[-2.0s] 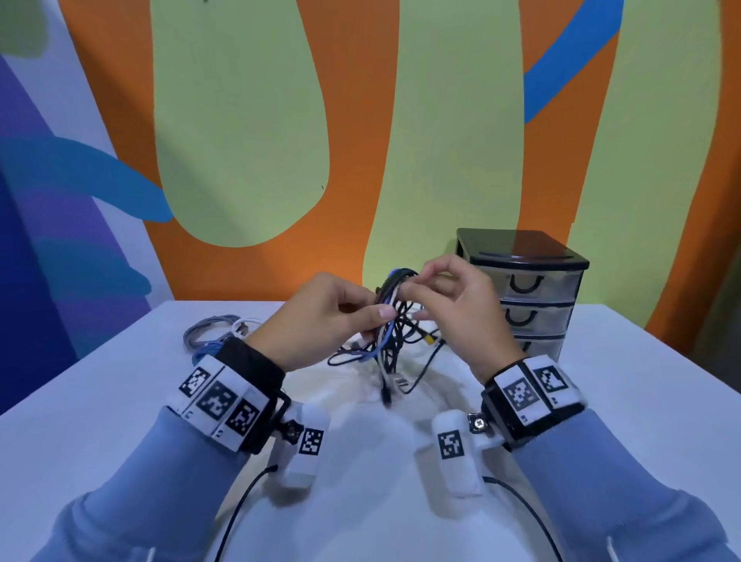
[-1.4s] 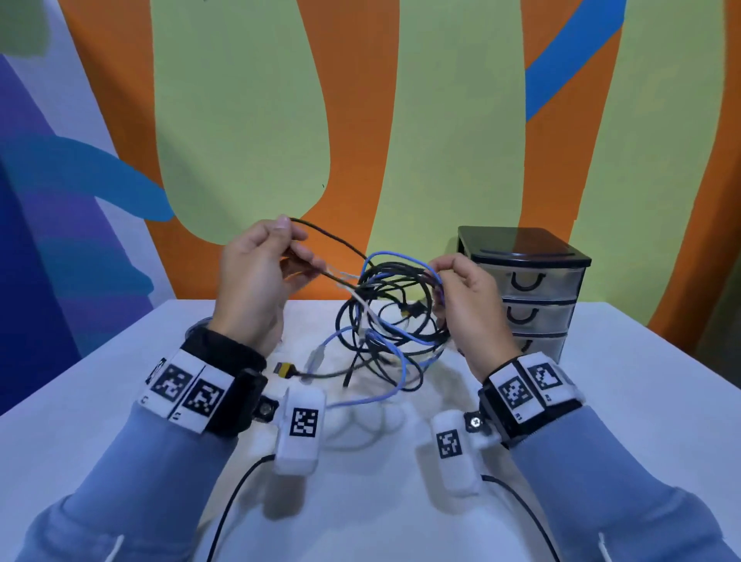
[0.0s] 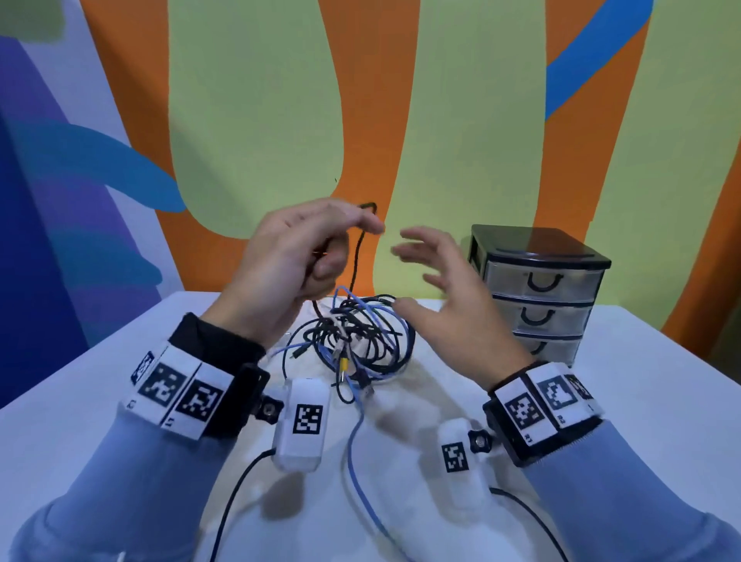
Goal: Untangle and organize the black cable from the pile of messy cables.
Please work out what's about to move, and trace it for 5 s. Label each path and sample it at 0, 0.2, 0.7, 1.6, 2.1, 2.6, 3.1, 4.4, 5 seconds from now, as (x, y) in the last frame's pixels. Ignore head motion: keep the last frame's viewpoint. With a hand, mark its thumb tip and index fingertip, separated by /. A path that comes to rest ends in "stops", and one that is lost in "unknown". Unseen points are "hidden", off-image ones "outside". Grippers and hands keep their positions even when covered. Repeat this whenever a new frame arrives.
tangled bundle of cables: (357, 336) (361, 355) (429, 344) (423, 347) (430, 320) (430, 307) (421, 314) (398, 373) (432, 375)
dark braided cable with yellow plugs: (357, 249) (403, 274) (371, 250) (323, 366) (404, 335) (430, 311) (426, 318) (369, 272) (352, 306)
left hand: (353, 216)/(373, 234) (408, 262)/(414, 293) (271, 225)/(283, 207) (300, 257)/(287, 283) (364, 320)/(375, 326) (377, 318)/(369, 318) (401, 306)/(419, 300) (327, 185)/(332, 190) (255, 195)/(270, 197)
right hand: (395, 299)/(405, 240) (362, 305)/(357, 286) (434, 265)/(419, 247) (430, 319)/(425, 337) (448, 306)/(469, 290) (449, 299)/(457, 259) (434, 319)/(422, 255) (373, 312)/(364, 250) (412, 310)/(405, 311)

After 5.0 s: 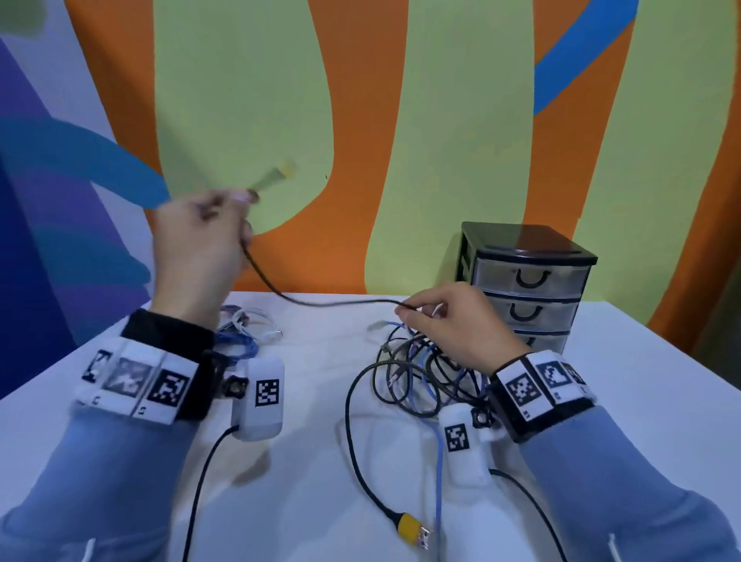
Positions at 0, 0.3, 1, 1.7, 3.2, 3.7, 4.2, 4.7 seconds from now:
tangled bundle of cables: (421, 371) (422, 369) (401, 333) (395, 328) (400, 320) (420, 323) (412, 337) (395, 301)
dark braided cable with yellow plugs: (342, 304) (371, 302) (414, 258) (415, 305) (353, 248) (354, 247) (416, 274) (387, 243)
thin black cable: hidden hidden hidden hidden (346, 362) (354, 381) (361, 391) (404, 348)
left hand: (243, 193)/(258, 195) (350, 267)/(351, 224) (366, 292)/(355, 301) (380, 316)/(390, 324) (288, 194)/(290, 224) (285, 222)/(287, 214) (415, 325)/(385, 327) (363, 245)/(352, 268)
right hand: (402, 307)/(395, 307) (427, 337)/(400, 303) (415, 299)/(408, 242) (405, 296)/(402, 265) (413, 274)/(402, 290) (440, 284)/(447, 294) (436, 285)/(436, 295) (431, 305)/(425, 297)

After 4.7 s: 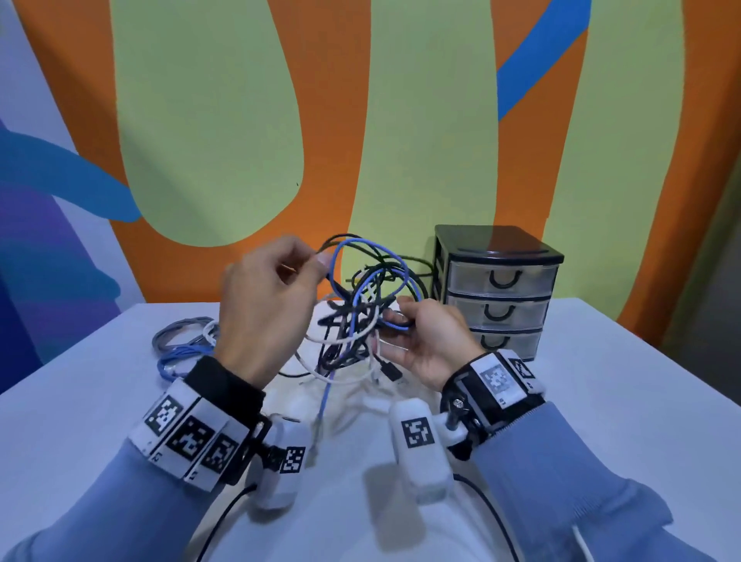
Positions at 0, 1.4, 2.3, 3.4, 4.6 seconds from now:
tangled bundle of cables: (365, 307) (360, 351) (348, 370) (366, 388) (366, 388)
dark braided cable with yellow plugs: (353, 249) (256, 208) (296, 258) (286, 245) (345, 235)
thin black cable: (376, 353) (309, 379) (325, 358) (327, 403) (327, 403)
left hand: (326, 252)/(316, 277) (94, 176)/(105, 196) (210, 191)/(236, 211) (219, 147)/(243, 177) (318, 238)/(321, 246)
right hand: (402, 310)/(396, 302) (349, 316)/(354, 321) (356, 328)/(355, 323) (415, 332)/(383, 296) (381, 232)/(372, 273)

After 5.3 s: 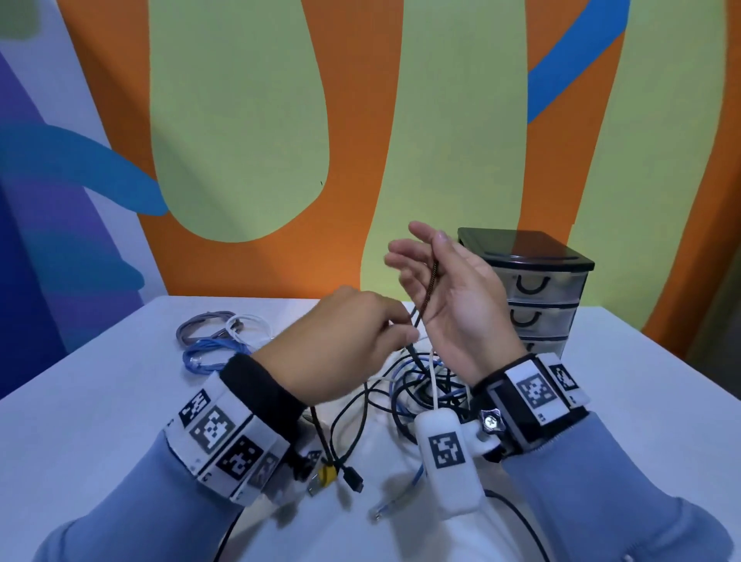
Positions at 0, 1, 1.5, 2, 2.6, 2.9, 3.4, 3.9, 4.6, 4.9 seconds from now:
dark braided cable with yellow plugs: (426, 295) (426, 294) (375, 299) (424, 288) (380, 313) (402, 297) (393, 298) (395, 302) (444, 258) (393, 288)
left hand: (414, 329)/(398, 351) (418, 343)/(378, 363) (325, 240)/(315, 247) (418, 336)/(404, 351) (360, 269)/(369, 267) (366, 264)/(383, 279) (381, 296)/(386, 284) (366, 308)/(374, 293) (404, 299)/(403, 342) (364, 266)/(340, 197)
right hand: (439, 236)/(409, 231) (434, 244)/(416, 236) (387, 278)/(377, 304) (428, 254)/(412, 246) (393, 266)/(411, 296) (417, 249)/(415, 277) (408, 252)/(391, 276) (413, 253)/(411, 283) (483, 221)/(471, 247) (422, 242)/(419, 269)

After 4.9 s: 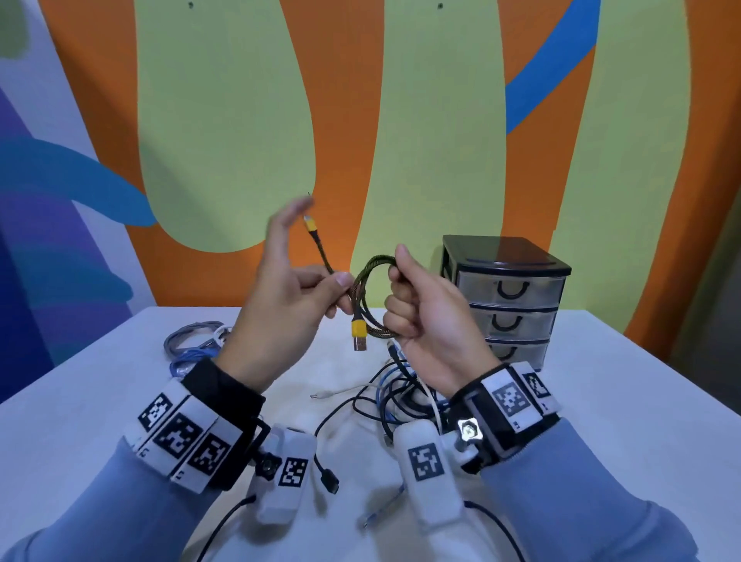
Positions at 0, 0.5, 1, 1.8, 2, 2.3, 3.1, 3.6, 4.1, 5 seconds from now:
dark braided cable with yellow plugs: (375, 295) (380, 302) (364, 309) (365, 308) (357, 311) (331, 274) (308, 265) (371, 292) (381, 297) (367, 320)
left hand: (346, 274)/(321, 208) (377, 311)/(383, 296) (348, 299)/(357, 295) (333, 255)/(336, 267) (349, 262)/(347, 265) (303, 230)/(301, 236) (273, 233)/(273, 239) (321, 250)/(335, 243) (343, 271)/(346, 247) (362, 313)/(348, 309)
right hand: (402, 251)/(399, 276) (393, 255)/(392, 287) (379, 265)/(361, 255) (388, 264)/(370, 264) (378, 267)/(364, 264) (340, 293)/(372, 274) (346, 299)/(358, 301) (408, 245)/(416, 297) (410, 251)/(409, 291) (379, 264)/(391, 307)

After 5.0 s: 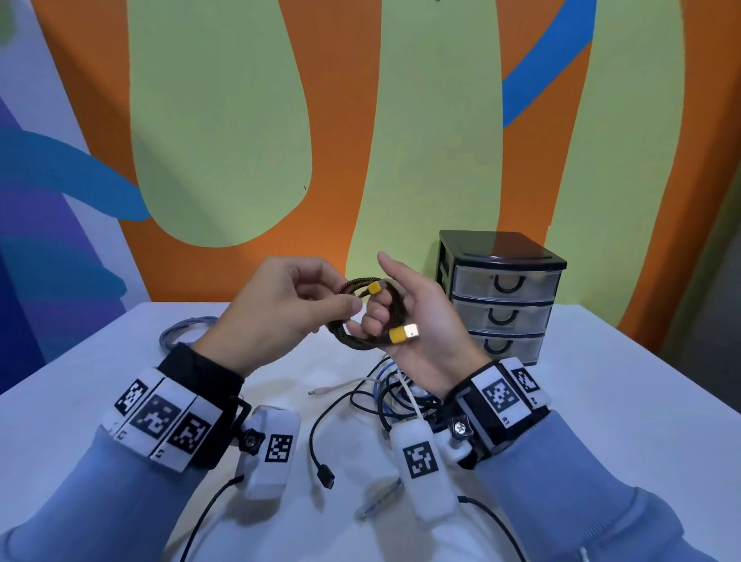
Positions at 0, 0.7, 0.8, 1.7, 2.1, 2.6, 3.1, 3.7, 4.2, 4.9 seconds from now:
tangled bundle of cables: (395, 394) (395, 394) (395, 394) (406, 395) (396, 361) (367, 329) (376, 329) (365, 348) (360, 362) (362, 364)
dark braided cable with yellow plugs: (367, 312) (364, 296) (362, 292) (270, 331) (280, 336) (280, 336) (280, 336) (280, 336) (280, 336) hidden
thin black cable: (343, 397) (343, 397) (343, 397) (343, 397) (329, 343) (323, 335) (313, 253) (244, 244) (284, 281) (369, 291)
left hand: (360, 306)/(346, 303) (353, 276)/(351, 241) (345, 273)/(340, 228) (262, 311)/(254, 309) (374, 296)/(366, 311) (338, 260)/(349, 268) (258, 210)/(267, 216) (187, 189)/(205, 211) (250, 226)/(264, 245) (365, 304)/(384, 272)
right hand: (377, 258)/(389, 300) (378, 263)/(377, 273) (380, 259)/(373, 271) (392, 369)/(398, 357) (382, 315)/(383, 303) (410, 303)/(410, 241) (416, 307)/(404, 293) (389, 305)/(423, 270) (381, 370)/(376, 343) (383, 297)/(372, 277)

